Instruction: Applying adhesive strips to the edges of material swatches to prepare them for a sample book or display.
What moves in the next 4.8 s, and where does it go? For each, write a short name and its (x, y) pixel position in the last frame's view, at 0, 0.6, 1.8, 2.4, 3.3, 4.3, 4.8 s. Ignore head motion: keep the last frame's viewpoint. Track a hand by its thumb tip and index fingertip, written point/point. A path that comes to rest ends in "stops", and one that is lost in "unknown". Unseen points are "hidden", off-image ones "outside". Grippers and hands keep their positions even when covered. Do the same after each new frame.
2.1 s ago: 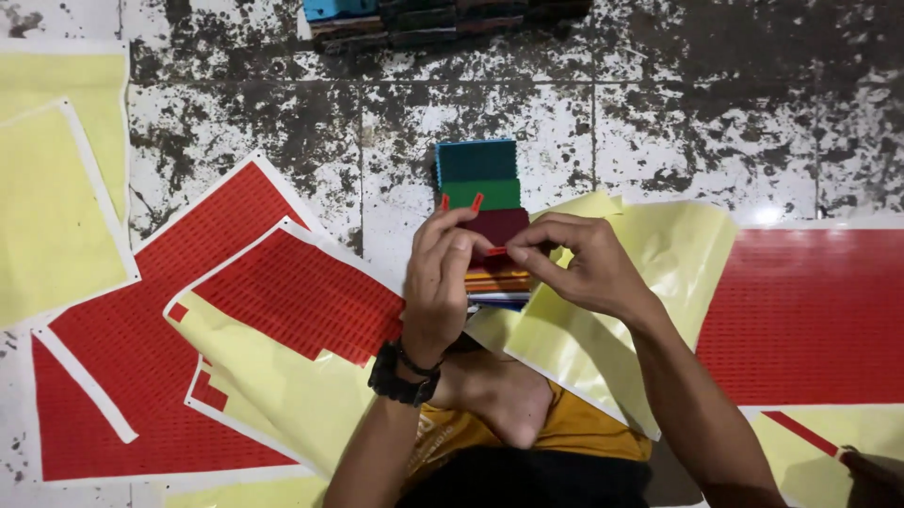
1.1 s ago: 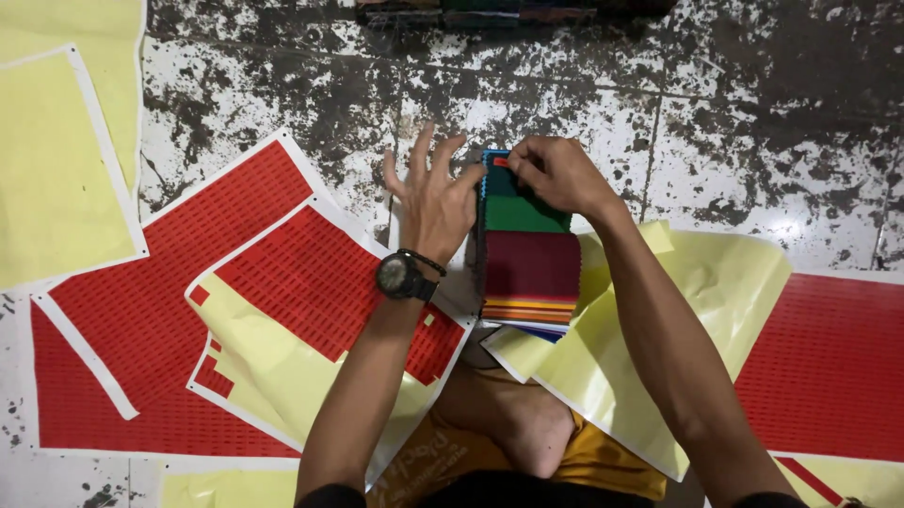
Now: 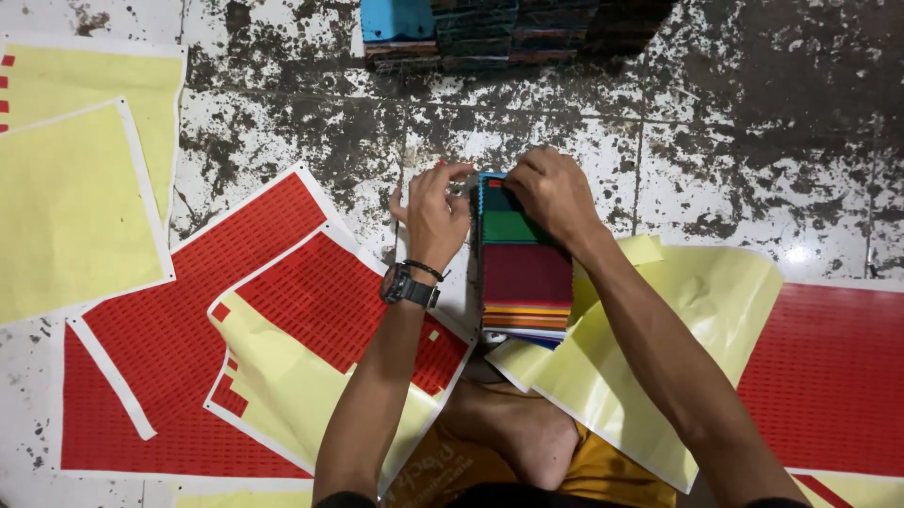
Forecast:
small red adhesive strip: hidden hidden (473, 168) (501, 181) hidden hidden hidden
left hand: (453, 201)/(469, 170) (468, 202)/(487, 165) (451, 190)/(471, 153) (454, 188)/(475, 157) (466, 187)/(489, 182) (471, 188)/(490, 158) (452, 196)/(479, 183)
right hand: (511, 180)/(513, 180) (513, 191)/(511, 191) (520, 193)/(524, 191) (515, 191)/(513, 192) (516, 184)/(514, 165) (512, 203)/(508, 201) (513, 188)/(514, 192)

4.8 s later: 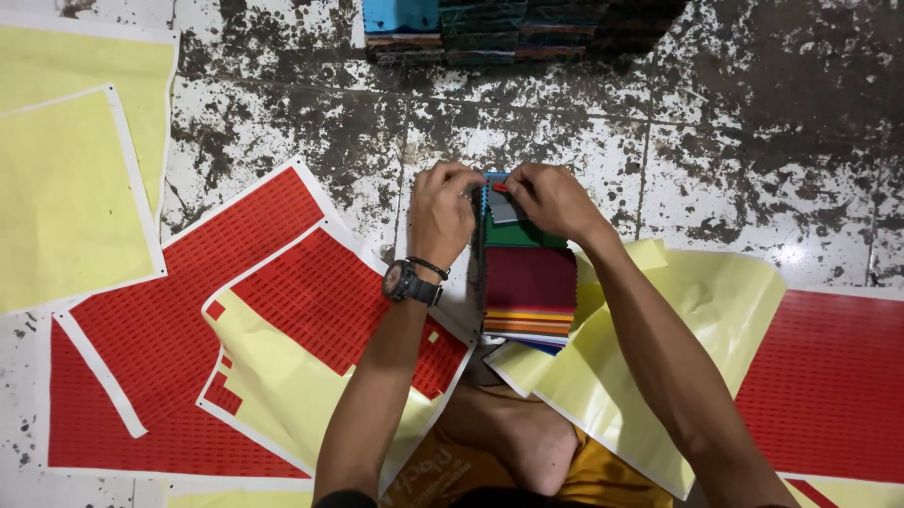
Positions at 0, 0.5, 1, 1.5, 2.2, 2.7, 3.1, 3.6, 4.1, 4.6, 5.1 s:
small red adhesive strip: hidden hidden hidden (500, 203) (502, 188) (504, 185) (504, 185) hidden hidden hidden hidden
left hand: (453, 197)/(481, 184) (474, 194)/(493, 189) (456, 185)/(469, 157) (503, 161)/(516, 154) (473, 196)/(486, 189) (479, 194)/(489, 192) (471, 198)/(487, 184) (479, 159)/(499, 152) (478, 143)/(513, 144) (453, 163)/(457, 153) (475, 194)/(490, 187)
right hand: (515, 190)/(515, 194) (523, 190)/(518, 168) (526, 212)/(529, 206) (510, 215)/(505, 212) (516, 199)/(510, 198) (529, 191)/(523, 174) (531, 181)/(530, 184) (517, 223)/(510, 214) (509, 217)/(503, 214) (518, 205)/(515, 204) (514, 197)/(513, 199)

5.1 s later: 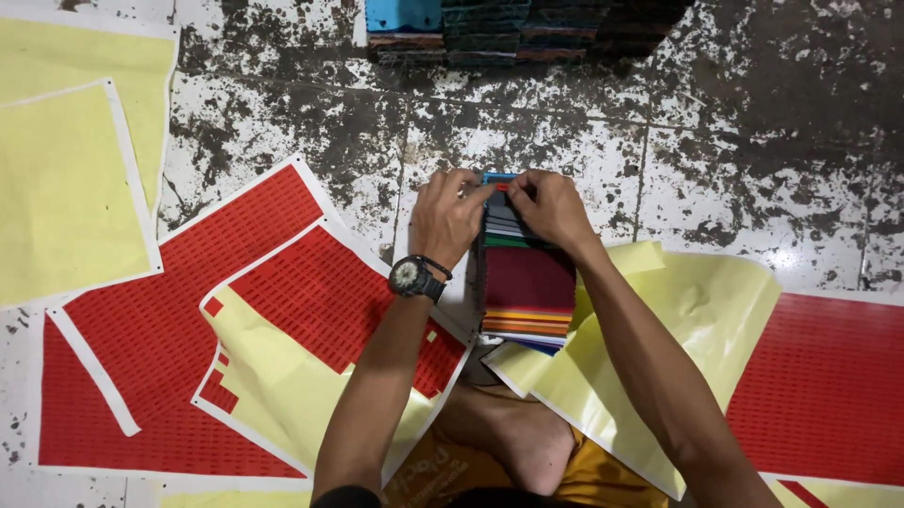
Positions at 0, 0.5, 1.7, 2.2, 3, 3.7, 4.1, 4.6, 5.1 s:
fabric swatch book: (528, 258) (530, 258) (531, 249) (526, 254) (517, 253) (512, 243) stops
partly peeled red sticker sheet: (328, 339) (328, 339) (328, 339) (328, 339) (328, 339) (303, 355) (299, 351) (300, 349) (289, 355)
left hand: (473, 193)/(488, 186) (479, 195)/(499, 185) (508, 212)/(512, 203) (507, 226)/(514, 203) (407, 244)/(417, 231) (331, 397)/(329, 381) (373, 396)/(363, 376) (375, 380)/(372, 373) (378, 387)/(344, 352)
right hand: (511, 196)/(510, 198) (534, 188)/(531, 180) (540, 221)/(538, 208) (541, 243)/(542, 236) (531, 247)/(525, 219) (384, 373)/(398, 345) (384, 369)/(398, 356) (390, 361)/(400, 339) (390, 386)/(387, 367)

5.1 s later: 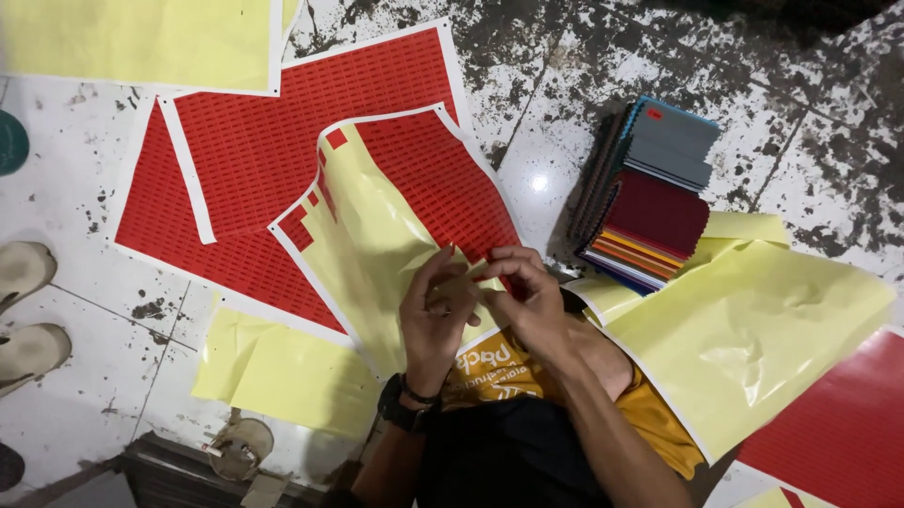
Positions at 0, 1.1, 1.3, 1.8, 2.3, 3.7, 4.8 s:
left hand: (473, 292)/(448, 248) (463, 279)/(424, 241) (452, 279)/(415, 243) (471, 280)/(421, 237) (440, 274)/(395, 244) (382, 287)/(372, 253) (372, 283)/(376, 240)
right hand: (478, 296)/(481, 277) (480, 269)/(483, 248) (462, 261)/(479, 246) (471, 289)/(469, 271) (453, 254)/(472, 245) (451, 250)/(471, 237) (475, 315)/(483, 300)

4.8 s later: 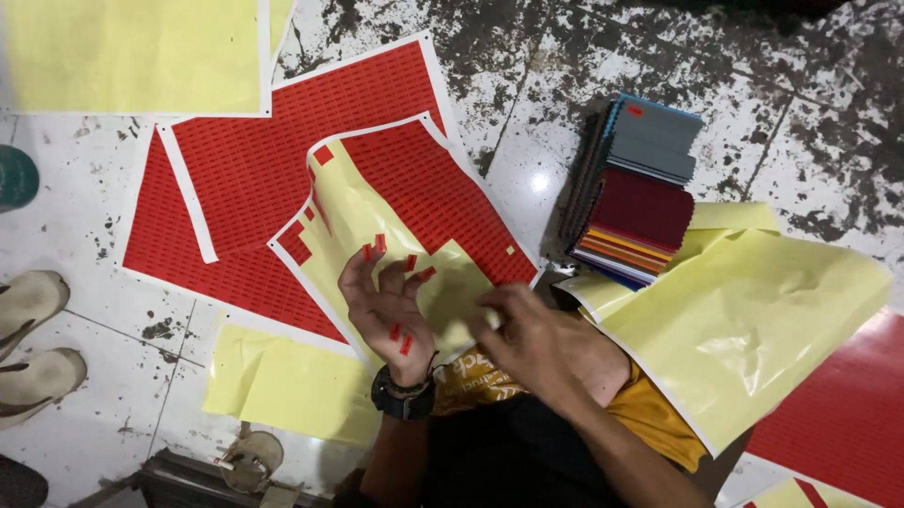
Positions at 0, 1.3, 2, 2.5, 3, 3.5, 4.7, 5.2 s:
fabric swatch book: (634, 190) (634, 190) (638, 211) (649, 201) (635, 210) (649, 205) (637, 205) (646, 200)
small red adhesive strip: hidden (744, 145) (647, 124) (660, 120) (660, 120) (660, 120) (650, 117) hidden
small red adhesive strip: (405, 344) hidden hidden hidden hidden hidden hidden (587, 146)
left hand: (362, 293)/(367, 252) (681, 148)/(665, 122) (602, 117)/(611, 111) (604, 117)/(614, 106) (600, 123)/(611, 115) (601, 123)/(613, 116) (625, 124)/(615, 83) (609, 102)/(619, 63)
right hand: (469, 321)/(476, 306) (733, 166)/(729, 164) (659, 136)/(669, 104) (654, 160)/(665, 127) (651, 138)/(659, 113) (637, 161)/(651, 143) (642, 141)/(652, 115) (660, 139)/(665, 140)

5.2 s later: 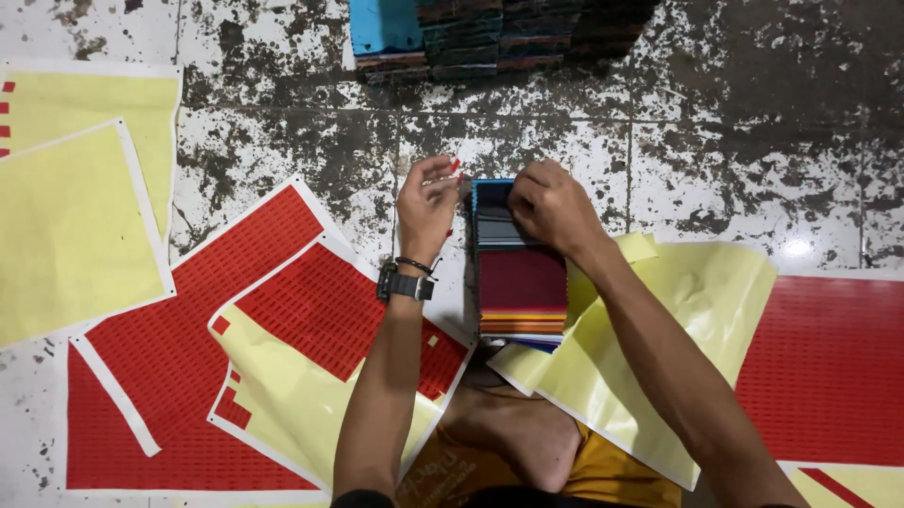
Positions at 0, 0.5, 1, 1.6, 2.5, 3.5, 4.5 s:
small red adhesive strip: (455, 165) (482, 197) (486, 196) (488, 193) hidden hidden hidden
small red adhesive strip: hidden hidden hidden hidden (473, 206) (493, 192) hidden
small red adhesive strip: hidden hidden hidden hidden (460, 190) hidden (478, 205)
small red adhesive strip: (449, 233) hidden hidden hidden (445, 250) hidden (450, 245)
left hand: (452, 192)/(446, 159) (465, 212)/(479, 180) (470, 214)/(481, 182) (465, 204)/(481, 196) (454, 209)/(464, 180) (462, 203)/(482, 195) (459, 202)/(467, 172)
right hand: (517, 200)/(520, 201) (502, 206)/(498, 202) (501, 204)/(500, 203) (501, 201)/(499, 203) (503, 214)/(498, 205) (503, 199)/(503, 199) (501, 215)/(496, 209)

